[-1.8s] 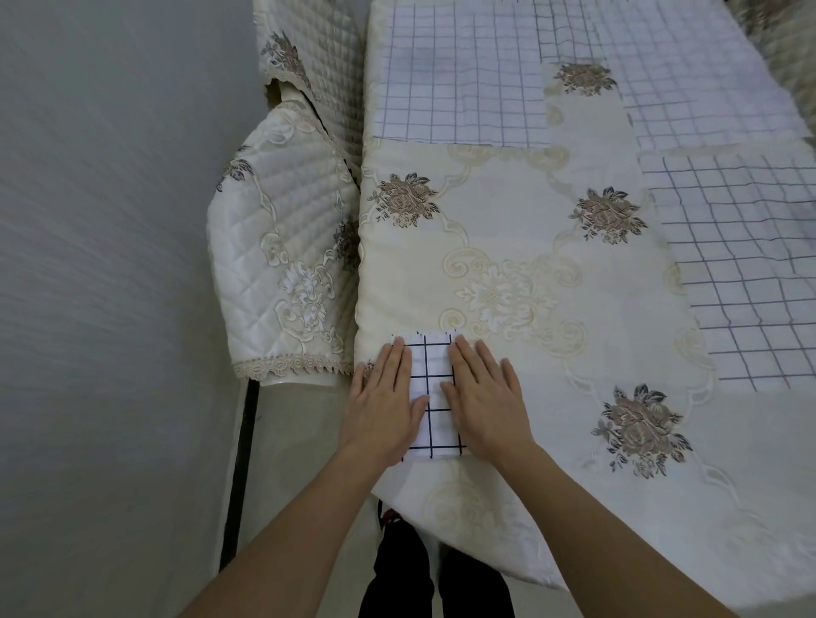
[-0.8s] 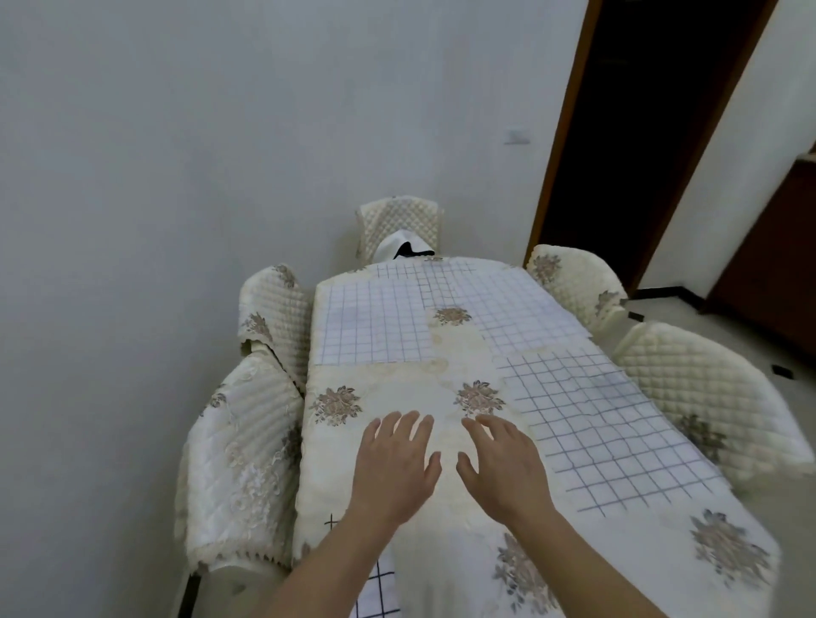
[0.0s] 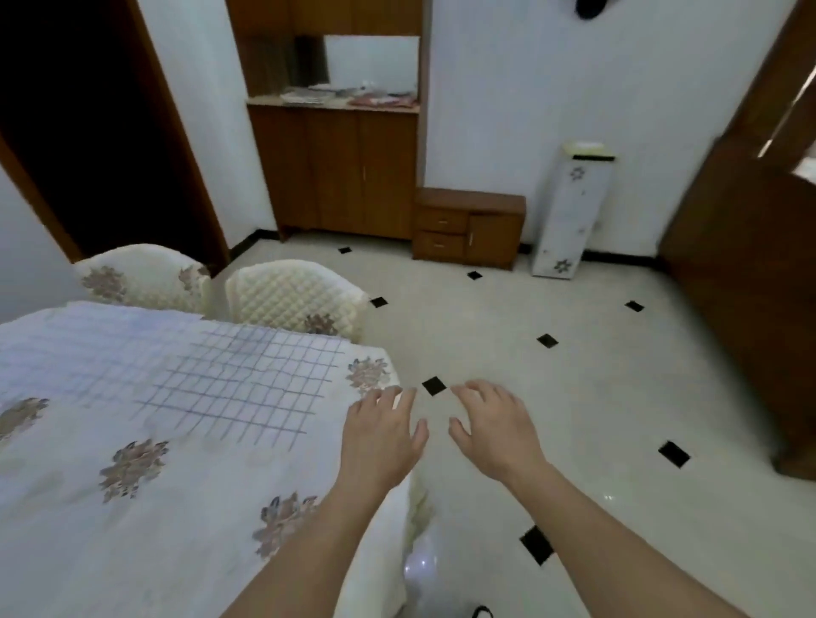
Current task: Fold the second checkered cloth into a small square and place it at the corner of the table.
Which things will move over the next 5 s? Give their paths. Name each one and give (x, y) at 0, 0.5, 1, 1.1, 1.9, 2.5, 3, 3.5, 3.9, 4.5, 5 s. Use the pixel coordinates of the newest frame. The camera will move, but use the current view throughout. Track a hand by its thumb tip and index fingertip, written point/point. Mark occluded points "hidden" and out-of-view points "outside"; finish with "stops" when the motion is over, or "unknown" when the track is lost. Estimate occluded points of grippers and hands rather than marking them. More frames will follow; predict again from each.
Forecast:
left hand: (421, 425)/(409, 406) (516, 344)/(505, 326) (512, 277)/(498, 275) (505, 270)/(492, 269) (394, 202)/(384, 203) (300, 197)/(289, 197) (250, 232)/(235, 240) (266, 300)/(256, 317) (295, 317)/(282, 337) (311, 334)/(292, 347) (309, 319)/(307, 343)
right hand: (454, 428)/(460, 400) (536, 350)/(539, 332) (529, 283)/(528, 271) (519, 274)/(518, 263) (400, 203)/(397, 197) (304, 194)/(295, 191) (241, 230)/(225, 232) (232, 286)/(215, 293) (256, 316)/(244, 332) (263, 331)/(253, 344) (249, 327)/(249, 339)

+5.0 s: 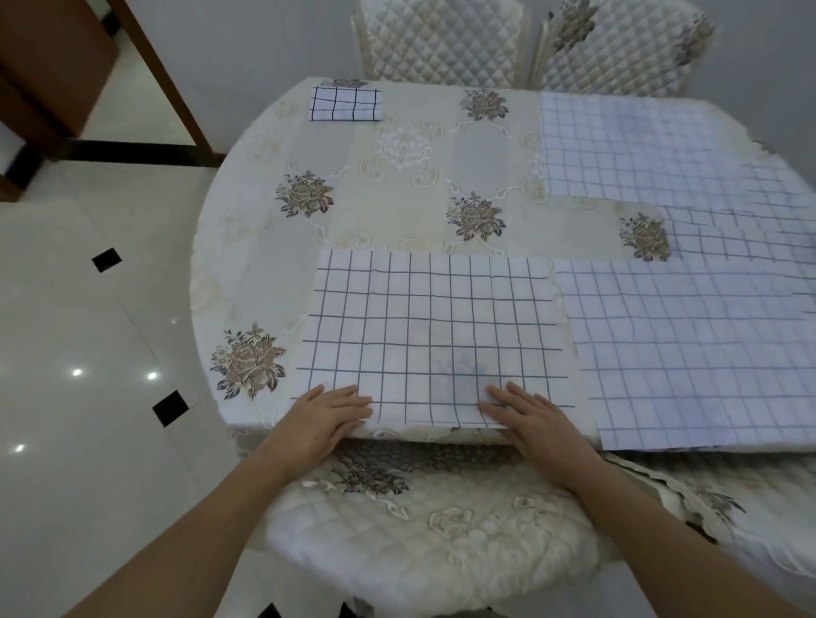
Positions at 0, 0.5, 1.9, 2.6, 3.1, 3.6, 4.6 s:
white cloth with black grid: (433, 338) (416, 368) (409, 332) (414, 340) (414, 342) (411, 342) (418, 342)
left hand: (360, 418)/(372, 410) (335, 444)/(340, 455) (348, 379)/(343, 331) (316, 381)/(327, 350) (369, 352)/(367, 317) (358, 351)/(348, 311) (406, 326)/(407, 294)
right hand: (501, 430)/(480, 401) (520, 448)/(493, 429) (428, 383)/(433, 333) (482, 382)/(464, 343) (464, 344)/(483, 310) (462, 346)/(482, 308) (531, 341)/(554, 306)

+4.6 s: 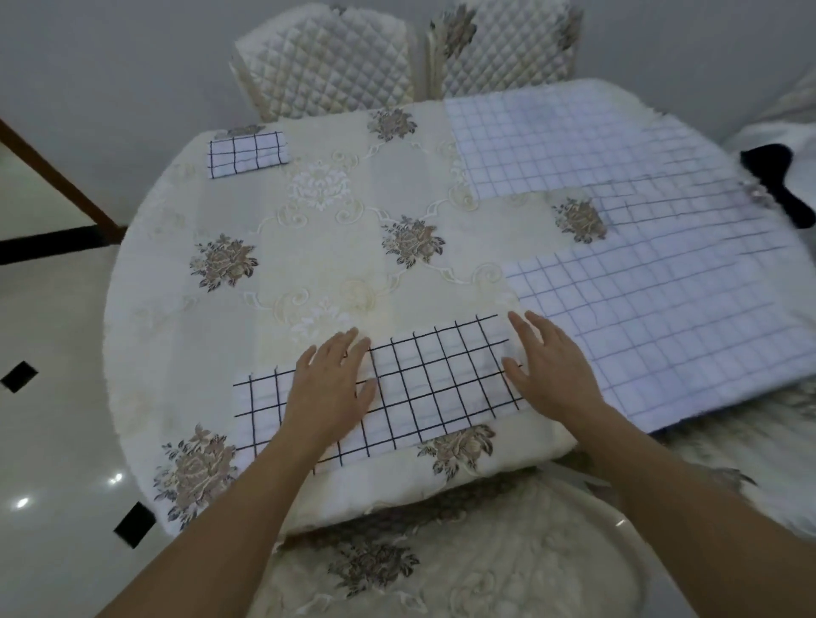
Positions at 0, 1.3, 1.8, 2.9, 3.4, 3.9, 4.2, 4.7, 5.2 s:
white cloth with black grid: (389, 395) (440, 400) (427, 381) (362, 400) (355, 404) (356, 402) stops
left hand: (371, 382)/(363, 344) (514, 350)/(523, 343) (510, 309)/(512, 305) (298, 416)/(306, 414) (279, 413)/(289, 417) (378, 411)/(349, 371) (371, 410)/(342, 368) (367, 407)/(341, 369) (353, 399)/(327, 361)
right hand: (505, 361)/(518, 317) (530, 354)/(538, 364) (536, 320)/(531, 345) (310, 461)/(321, 437) (300, 460)/(310, 447) (382, 379)/(393, 345) (378, 396)/(390, 346) (368, 393)/(373, 348) (366, 395)/(374, 348)

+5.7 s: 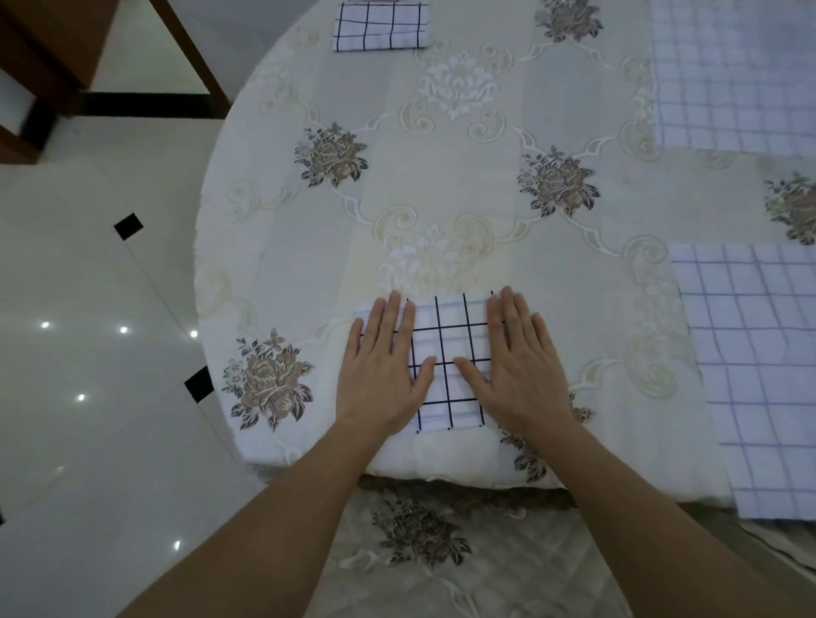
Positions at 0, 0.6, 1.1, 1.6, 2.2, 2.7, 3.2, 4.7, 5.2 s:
white cloth with black grid: (444, 362) (441, 369) (430, 376) (446, 366) (481, 357) (473, 367) (458, 350) (497, 338) (481, 330)
left hand: (429, 357)/(405, 304) (420, 333)/(435, 294) (498, 341)/(531, 344) (526, 336)/(536, 332) (567, 331)/(569, 323) (474, 330)/(491, 326) (380, 398)/(427, 367) (439, 430)/(478, 408) (436, 426)/(466, 401)
right hand: (463, 358)/(500, 301) (521, 358)/(564, 314) (517, 388)/(539, 387) (544, 376)/(547, 382) (524, 395)/(605, 352) (527, 382)/(534, 368) (522, 378)/(535, 360) (589, 361)/(587, 351) (464, 379)/(473, 357)

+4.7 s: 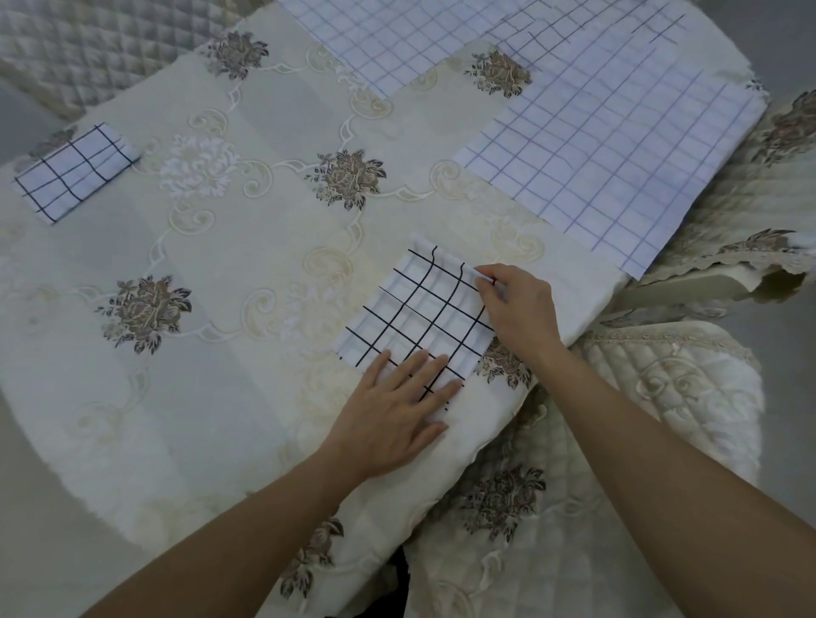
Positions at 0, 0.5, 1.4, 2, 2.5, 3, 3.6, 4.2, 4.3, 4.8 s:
white cloth with black grid: (416, 321) (400, 327) (400, 349) (415, 356) (417, 337) (424, 360) (414, 364) (407, 364) (405, 363) (405, 355)
left hand: (444, 422)/(451, 378) (440, 422)/(439, 382) (392, 451)/(390, 398) (379, 369)/(394, 343) (413, 352)/(422, 306) (406, 345)/(414, 297) (400, 364)/(409, 312) (399, 361)/(403, 306) (398, 358)/(404, 305) (397, 354)/(353, 330)
right hand: (482, 278)/(475, 272) (424, 371)/(414, 351) (412, 402)/(410, 381) (406, 408)/(403, 389) (386, 360)/(422, 315) (417, 378)/(466, 336) (408, 373)/(449, 320) (406, 400)/(429, 334) (403, 400)/(426, 334) (407, 348)/(389, 308)

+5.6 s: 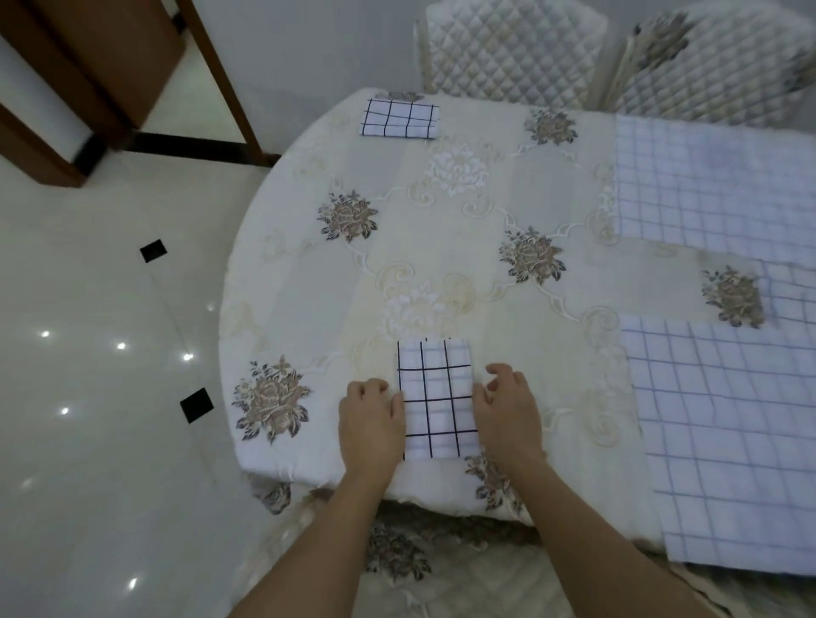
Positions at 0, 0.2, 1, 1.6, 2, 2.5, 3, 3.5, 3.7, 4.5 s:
white cloth with black grid: (437, 398) (440, 395) (448, 394) (448, 395) (446, 392) (448, 399) (426, 424) (377, 460) (304, 494) outside
left hand: (395, 393)/(383, 385) (409, 389)/(401, 390) (420, 390)/(415, 392) (418, 395)/(422, 392) (425, 377)/(432, 386) (416, 374)/(437, 386) (386, 389)/(396, 422) (325, 433)/(338, 471) (243, 484)/(262, 521) outside
right hand: (479, 385)/(488, 370) (471, 385)/(481, 387) (467, 385)/(468, 385) (473, 388)/(460, 391) (472, 388)/(456, 380) (491, 369)/(472, 396) (472, 394)/(465, 425) (421, 419)/(423, 461) (348, 440)/(357, 485) outside

